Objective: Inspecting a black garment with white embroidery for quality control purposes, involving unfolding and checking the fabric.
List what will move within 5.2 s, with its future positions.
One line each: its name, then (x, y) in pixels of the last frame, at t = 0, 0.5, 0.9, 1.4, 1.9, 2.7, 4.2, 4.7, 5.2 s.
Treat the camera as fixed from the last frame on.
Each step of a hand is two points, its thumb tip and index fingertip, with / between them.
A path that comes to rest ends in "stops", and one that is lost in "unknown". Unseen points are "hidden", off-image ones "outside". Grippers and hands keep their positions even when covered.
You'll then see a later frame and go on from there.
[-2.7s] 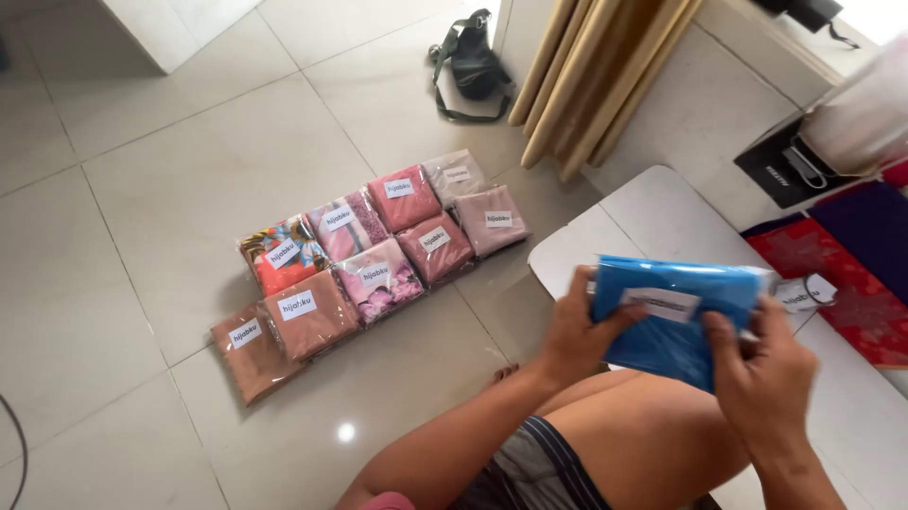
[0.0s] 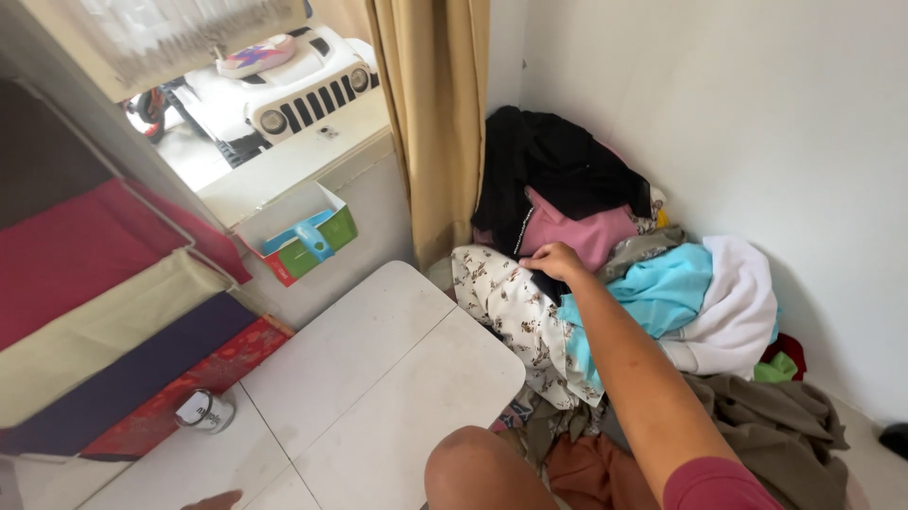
black garment with white embroidery: (556, 163) (545, 187) (530, 203) (402, 392) (303, 449) (264, 465) outside outside outside
right hand: (519, 265)/(530, 260) (480, 279)/(496, 268) (430, 269)/(424, 255) outside (176, 508)/(158, 505) outside (361, 340)/(342, 316) (303, 351)/(297, 349) (240, 490)/(236, 489)

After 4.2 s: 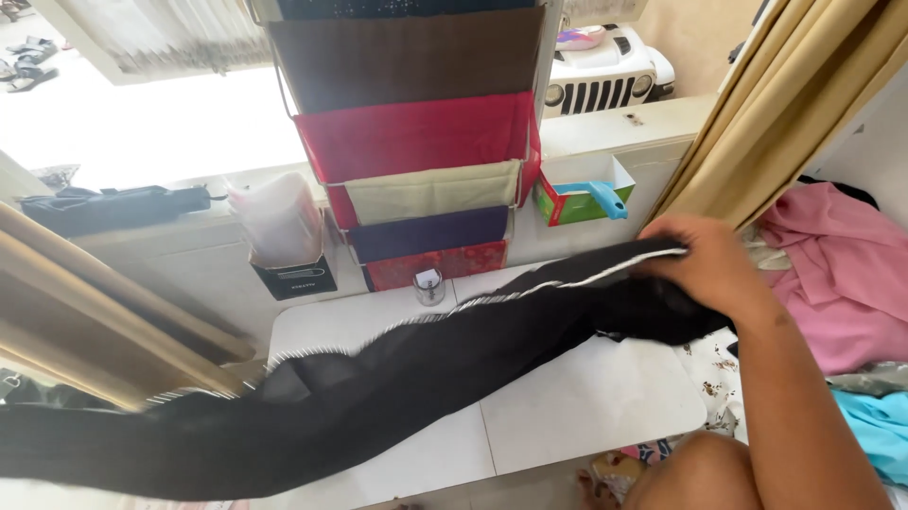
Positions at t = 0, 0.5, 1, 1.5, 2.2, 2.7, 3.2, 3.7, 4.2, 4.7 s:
black garment with white embroidery: (404, 385) (489, 372) (504, 391) (480, 377) (491, 367) (476, 381) (476, 393) (482, 397) (476, 401) (474, 368)
right hand: (648, 274)/(639, 247) (588, 258)/(577, 254) (520, 326)/(512, 324) (549, 333)/(540, 310) (599, 249)/(599, 255) (533, 288)/(530, 289) (481, 306)/(481, 300) (482, 307)/(474, 305) (480, 331)/(463, 299) outside/(463, 462)

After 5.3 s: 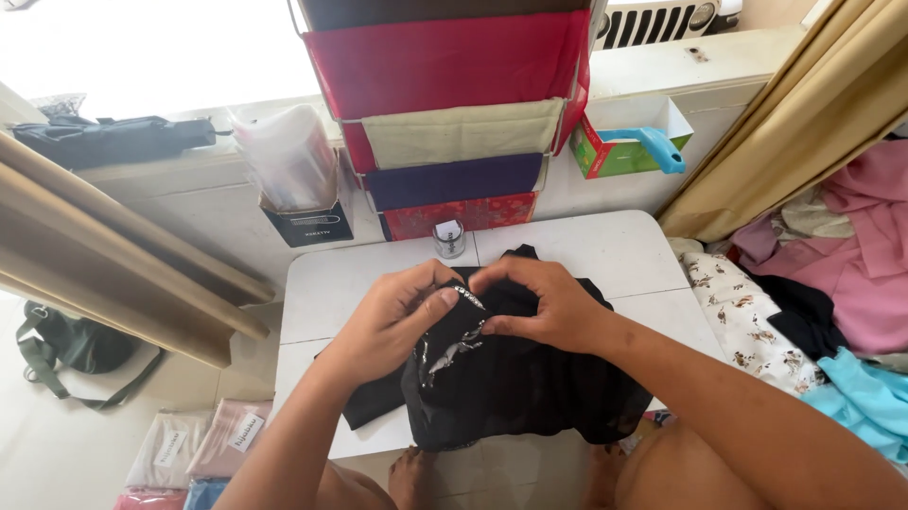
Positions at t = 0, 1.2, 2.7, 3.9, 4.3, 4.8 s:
black garment with white embroidery: (511, 371) (486, 321) (529, 360) (542, 270) (553, 310) (535, 301)
left hand: (450, 288)/(460, 300) (304, 226)/(307, 222) (504, 317)/(498, 297) (300, 280)/(321, 260) (381, 327)/(383, 315) (386, 270)/(367, 265)
right hand: (477, 329)/(473, 284) (670, 231)/(686, 239) (611, 202)/(610, 201) outside/(901, 152) (902, 141)/(895, 152) (853, 139)/(815, 124)

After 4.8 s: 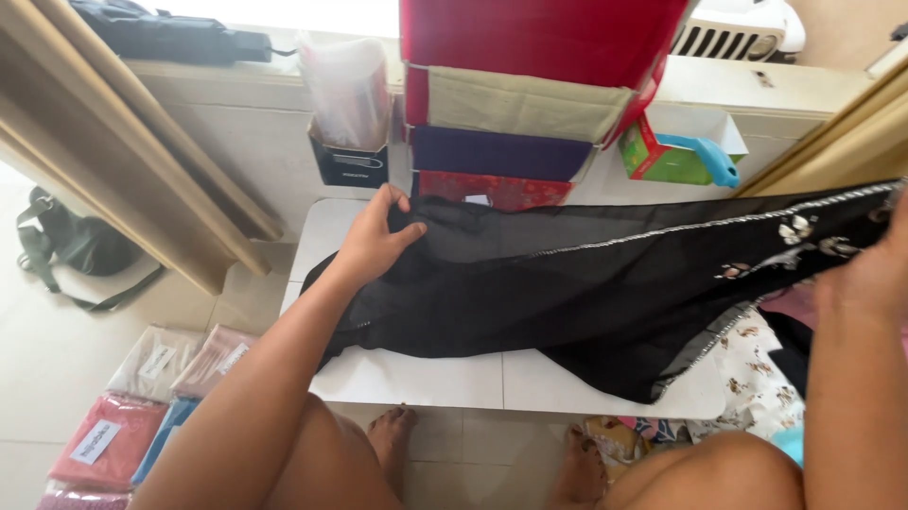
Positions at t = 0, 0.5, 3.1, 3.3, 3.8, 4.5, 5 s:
black garment with white embroidery: (560, 286) (554, 297) (558, 289) (539, 312) (517, 305) (532, 284) (528, 286)
left hand: (419, 226)/(401, 218) (422, 262)/(423, 252) (416, 248)/(400, 247) (464, 266)/(466, 247) (475, 271)/(483, 248) (425, 256)/(431, 236) (438, 274)/(439, 236)

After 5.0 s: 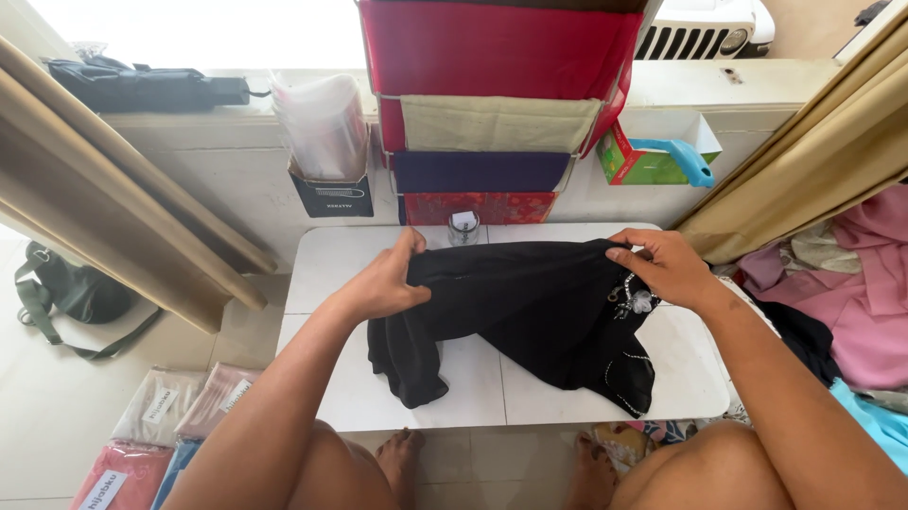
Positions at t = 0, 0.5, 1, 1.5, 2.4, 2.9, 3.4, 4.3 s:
black garment with white embroidery: (514, 300) (524, 306) (501, 323) (492, 333) (492, 323) (494, 333) (498, 326) (488, 308)
left hand: (423, 296)/(421, 259) (441, 304)/(436, 272) (492, 300)/(475, 290) (473, 266)/(477, 285) (469, 249)/(461, 247) (498, 279)/(504, 275) (450, 285)/(466, 267) (377, 228)/(383, 238)
right hand: (615, 250)/(607, 255) (625, 250)/(618, 253) (520, 309)/(523, 270) (514, 291)/(510, 289) (538, 259)/(527, 261) (529, 267)/(522, 274) (536, 291)/(530, 287) (577, 247)/(569, 252)

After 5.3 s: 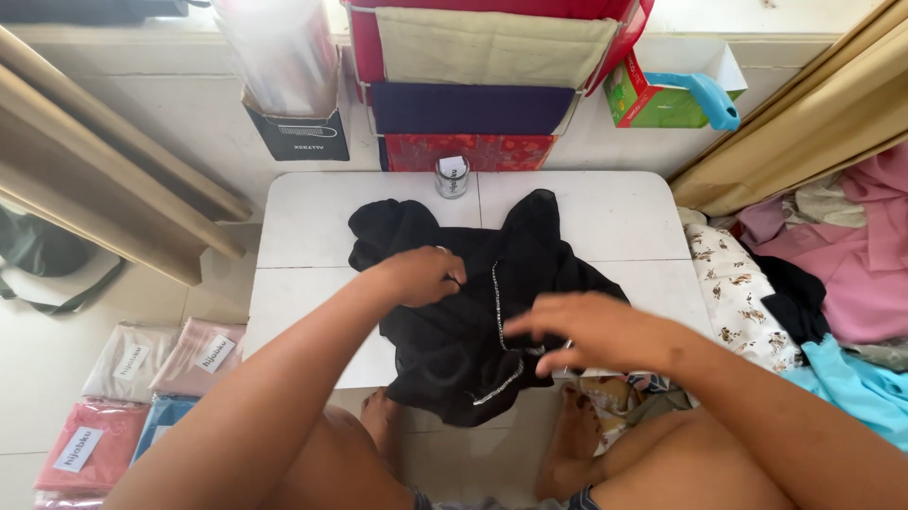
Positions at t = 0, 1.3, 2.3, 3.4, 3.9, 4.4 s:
black garment with white embroidery: (475, 305) (520, 314) (493, 324) (487, 325) stops
left hand: (454, 287)/(460, 281) (558, 284)/(580, 232) (584, 258)/(591, 244) (525, 218)/(565, 186) (514, 262)/(557, 176) (538, 251)/(545, 220)
right hand: (537, 369)/(513, 334) (732, 278)/(743, 246) (612, 249)/(610, 225) (593, 210)/(585, 200) (557, 240)/(562, 237) (552, 220)/(548, 193)

